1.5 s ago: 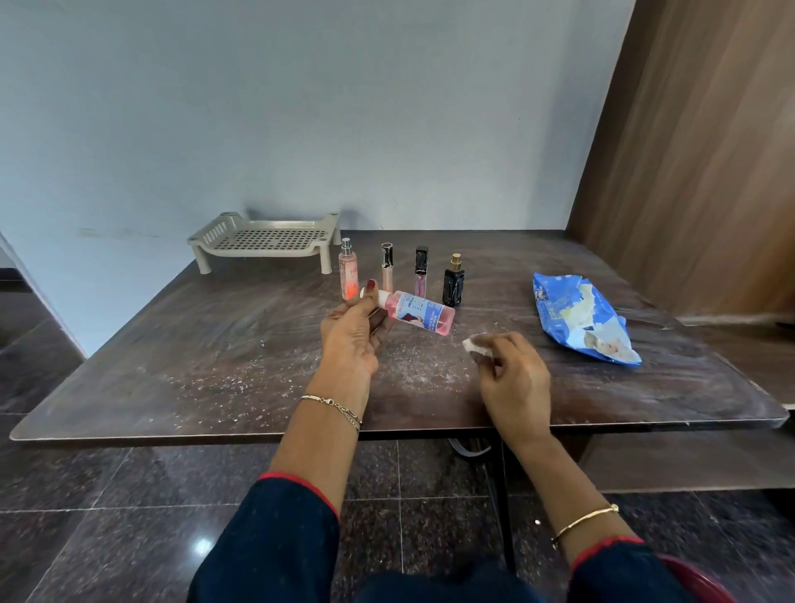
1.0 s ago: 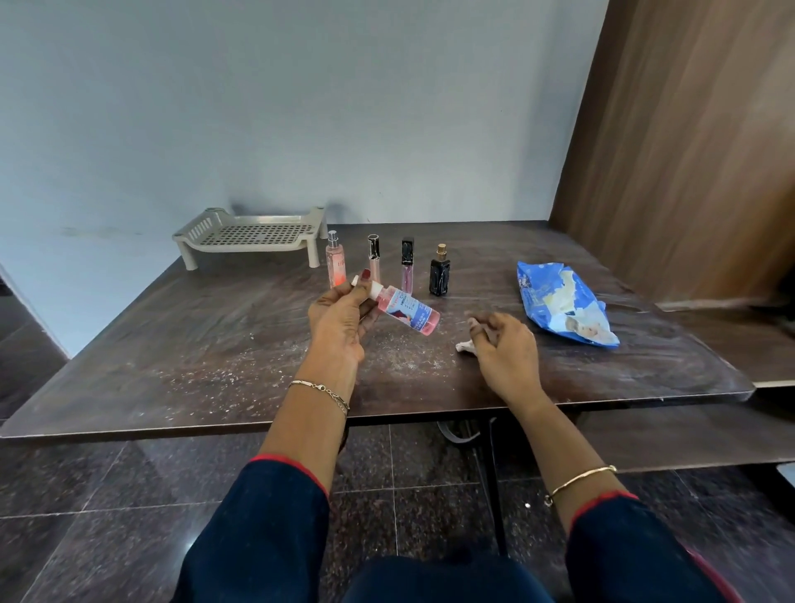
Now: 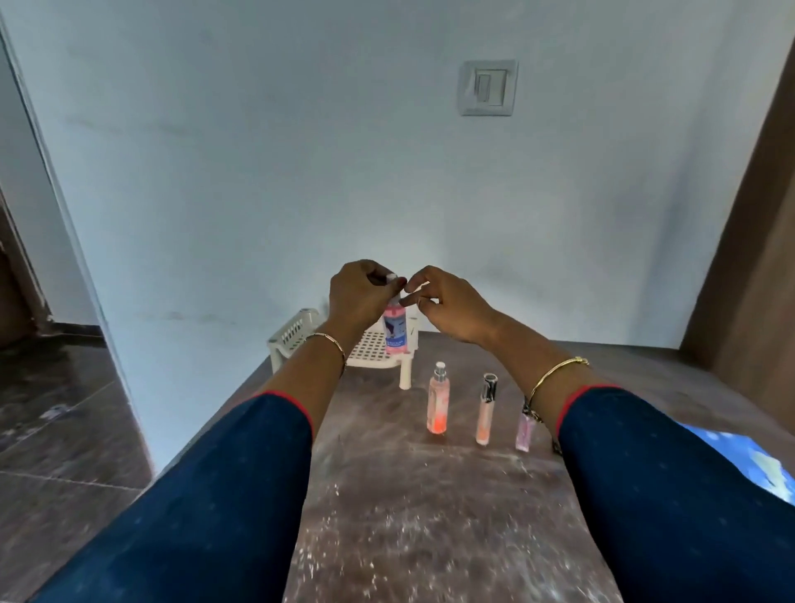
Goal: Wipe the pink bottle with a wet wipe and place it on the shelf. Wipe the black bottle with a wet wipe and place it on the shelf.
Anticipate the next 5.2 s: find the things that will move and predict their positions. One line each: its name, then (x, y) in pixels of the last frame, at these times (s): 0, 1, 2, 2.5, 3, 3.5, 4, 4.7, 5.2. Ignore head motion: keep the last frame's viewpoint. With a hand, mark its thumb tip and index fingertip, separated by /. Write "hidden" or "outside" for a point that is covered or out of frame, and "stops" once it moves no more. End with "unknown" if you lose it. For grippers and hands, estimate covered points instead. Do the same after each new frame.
crumpled white wet wipe: hidden hidden (631, 563) (631, 563) (631, 563) (632, 562) (561, 491) (541, 526) (538, 488)
black bottle with gold top: (578, 433) (578, 433) (578, 433) (578, 433) (584, 440) (571, 521) (555, 521) (543, 505) (547, 514)
left hand: (401, 278)/(395, 281) (394, 290)/(384, 283) (566, 376)/(549, 376) (578, 389)/(577, 375) (586, 399)/(583, 396) (568, 471)/(576, 459) (572, 483)/(564, 461) (545, 471)/(540, 457) (552, 469)/(540, 456)
right hand: (425, 299)/(408, 291) (411, 312)/(405, 298) (637, 400)/(631, 392) (640, 440)/(634, 435) (631, 474)/(621, 462) (646, 577)/(626, 558) (582, 505)/(571, 499) (570, 546)/(549, 531) (561, 501)/(548, 492)

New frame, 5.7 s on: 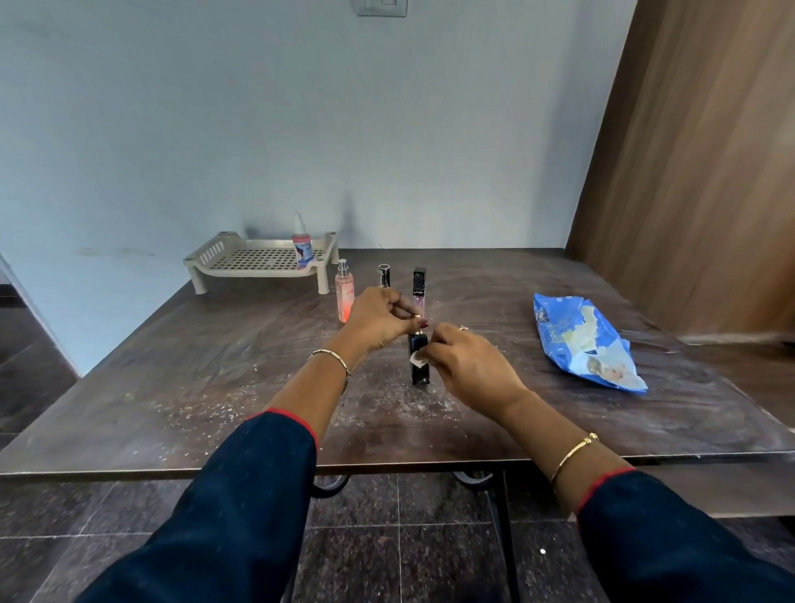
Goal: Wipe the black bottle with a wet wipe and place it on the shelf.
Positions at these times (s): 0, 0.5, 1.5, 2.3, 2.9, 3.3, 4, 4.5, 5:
crumpled white wet wipe: (416, 359) (421, 384) (417, 391) (426, 386) (401, 343) (402, 381) (401, 376) (399, 365) (416, 359)
black bottle with gold top: (419, 356) (417, 356) (418, 357) (408, 356) stops
left hand: (427, 328)/(420, 318) (422, 328)/(416, 317) (426, 331)/(420, 318) (406, 331)/(407, 316) (409, 330)/(408, 317) stops
right hand: (430, 359)/(421, 356) (432, 383)/(424, 380) (432, 389)/(417, 387) (437, 379)/(428, 376) (417, 349)/(401, 341) (418, 391)/(402, 384) (420, 386)/(407, 379) (419, 376)/(407, 368) (425, 363)/(420, 360)

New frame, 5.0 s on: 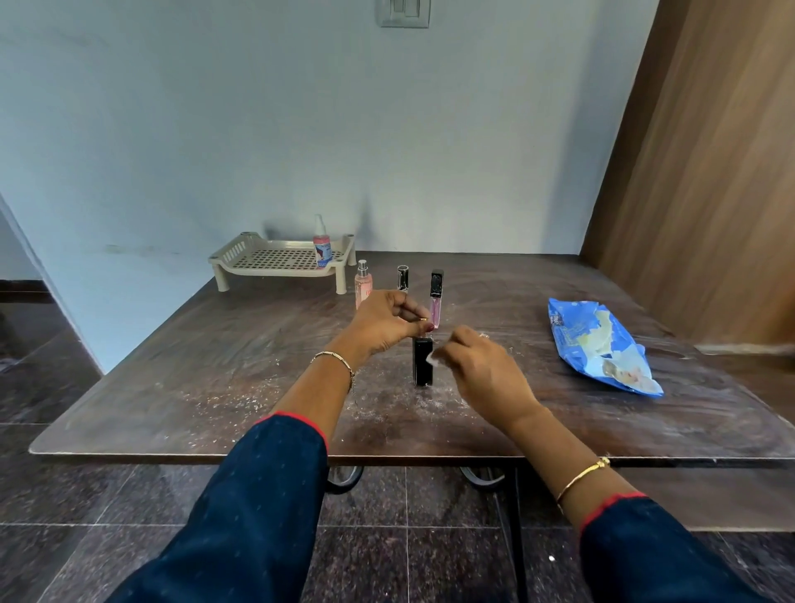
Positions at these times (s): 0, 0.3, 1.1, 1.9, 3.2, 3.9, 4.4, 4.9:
crumpled white wet wipe: (434, 358) (416, 355) (430, 373) (415, 341) (400, 359) (403, 375) (402, 374) (404, 387)
black bottle with gold top: (422, 358) (421, 365) (422, 359) (408, 361) (400, 362) stops
left hand: (431, 331)/(425, 319) (429, 330)/(423, 319) (429, 332)/(422, 320) (414, 329)/(421, 318) (408, 330)/(399, 320) stops
right hand: (443, 362)/(438, 359) (428, 364)/(416, 356) (452, 381)/(437, 375) (425, 341)/(416, 335) (417, 370)/(400, 359) (422, 380)/(410, 372) (423, 385)/(411, 375) (418, 387)/(407, 383)

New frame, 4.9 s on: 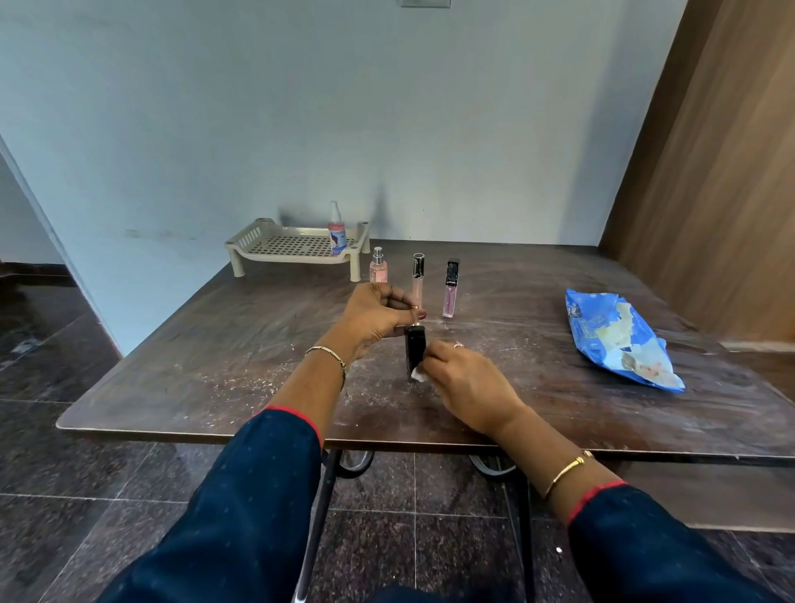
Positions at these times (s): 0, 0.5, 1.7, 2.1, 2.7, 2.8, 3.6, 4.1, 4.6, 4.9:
crumpled white wet wipe: (419, 374) (409, 347) (415, 379) (423, 345) (404, 384) (406, 381) (421, 354) (430, 337) (421, 348) (425, 380)
black bottle with gold top: (415, 347) (415, 355) (415, 345) (410, 364) (406, 356) (406, 353) (407, 361) (424, 359) stops
right hand: (433, 375)/(422, 371) (421, 349)/(411, 345) (433, 384)/(423, 381) (435, 345)/(426, 339) (424, 385)/(404, 381) (423, 388)/(409, 388) (453, 386)/(442, 381) (443, 339)/(431, 329) (444, 365)/(426, 356) (446, 397)/(431, 390)

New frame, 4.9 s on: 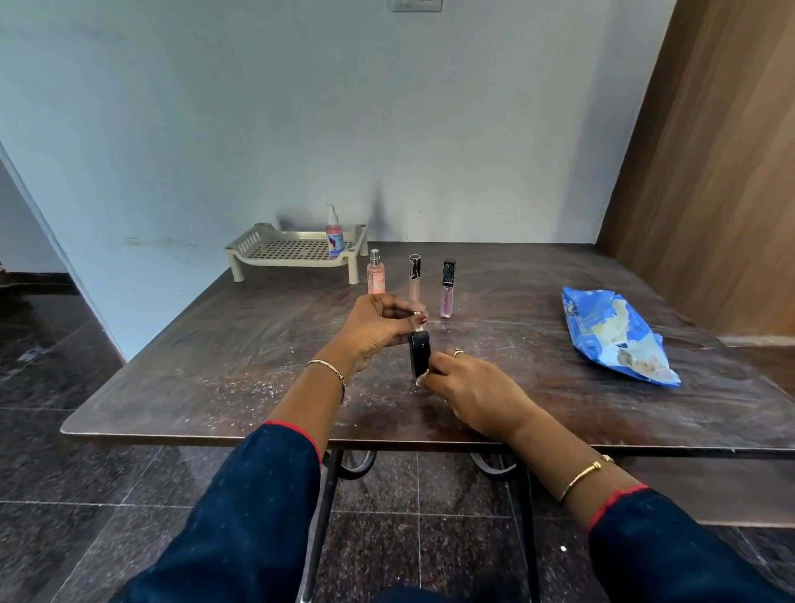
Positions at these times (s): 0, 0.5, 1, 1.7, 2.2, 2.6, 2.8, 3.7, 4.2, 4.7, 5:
crumpled white wet wipe: (422, 379) (423, 365) (419, 354) (417, 343) (439, 358) (415, 341) (409, 368) (436, 349) (431, 366) (462, 349) (470, 343)
black bottle with gold top: (420, 352) (419, 354) (421, 363) (421, 362) (415, 357) (416, 359) (410, 357) (429, 365) (433, 364) (439, 358) (449, 343)
left hand: (426, 322)/(425, 312) (426, 323)/(423, 312) (425, 327)/(424, 317) (423, 330)/(425, 316) (412, 328)/(417, 313) (418, 326)/(421, 311) (409, 323)/(408, 309) (432, 335)/(428, 309) (439, 335)/(438, 320) (435, 328)/(436, 310) (439, 328)/(436, 295)
right hand: (443, 395)/(428, 389) (440, 373)/(429, 365) (439, 363)/(425, 355) (431, 343)/(417, 336) (454, 362)/(441, 357) (430, 348)/(416, 337) (426, 379)/(407, 366) (447, 350)/(435, 341) (448, 378)/(434, 363) (453, 354)/(460, 340) (432, 357)/(453, 327)

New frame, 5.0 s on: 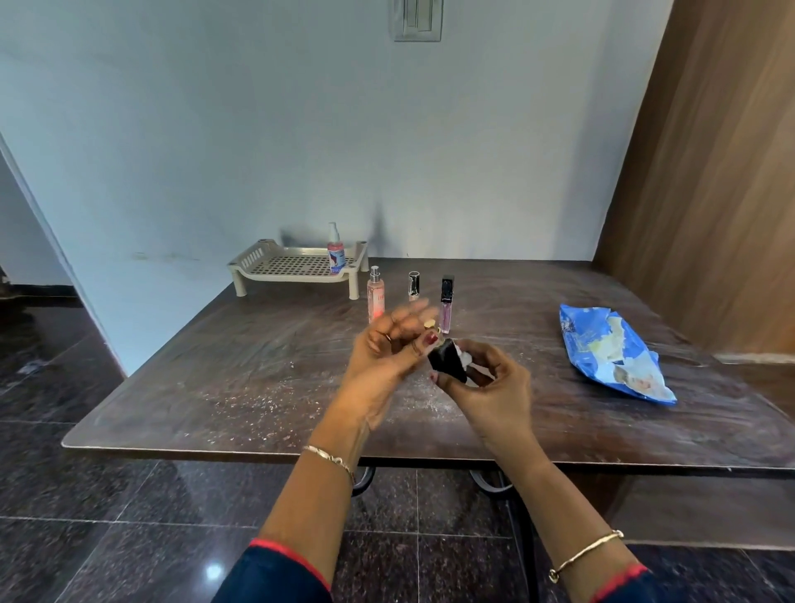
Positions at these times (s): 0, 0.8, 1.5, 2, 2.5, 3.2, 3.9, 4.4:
crumpled white wet wipe: (466, 359) (419, 336) (431, 388) (421, 327) (417, 385) (437, 372) (441, 353) (524, 361)
black bottle with gold top: (446, 359) (425, 360) (410, 356) (428, 357) (421, 360) (420, 361) (428, 364) (433, 372)
left hand: (435, 345)/(433, 312) (435, 372)/(440, 357) (414, 362)/(429, 356) (421, 362)/(435, 350) (393, 355)/(422, 350) (422, 364)/(428, 342) (440, 376)/(443, 347) (441, 388)/(437, 352)
right hand: (429, 373)/(450, 343) (438, 349)/(425, 325) (445, 397)/(427, 387) (438, 338)/(424, 323) (429, 433)/(417, 408) (454, 379)/(442, 363) (458, 359)/(441, 347) (528, 363)/(532, 354)

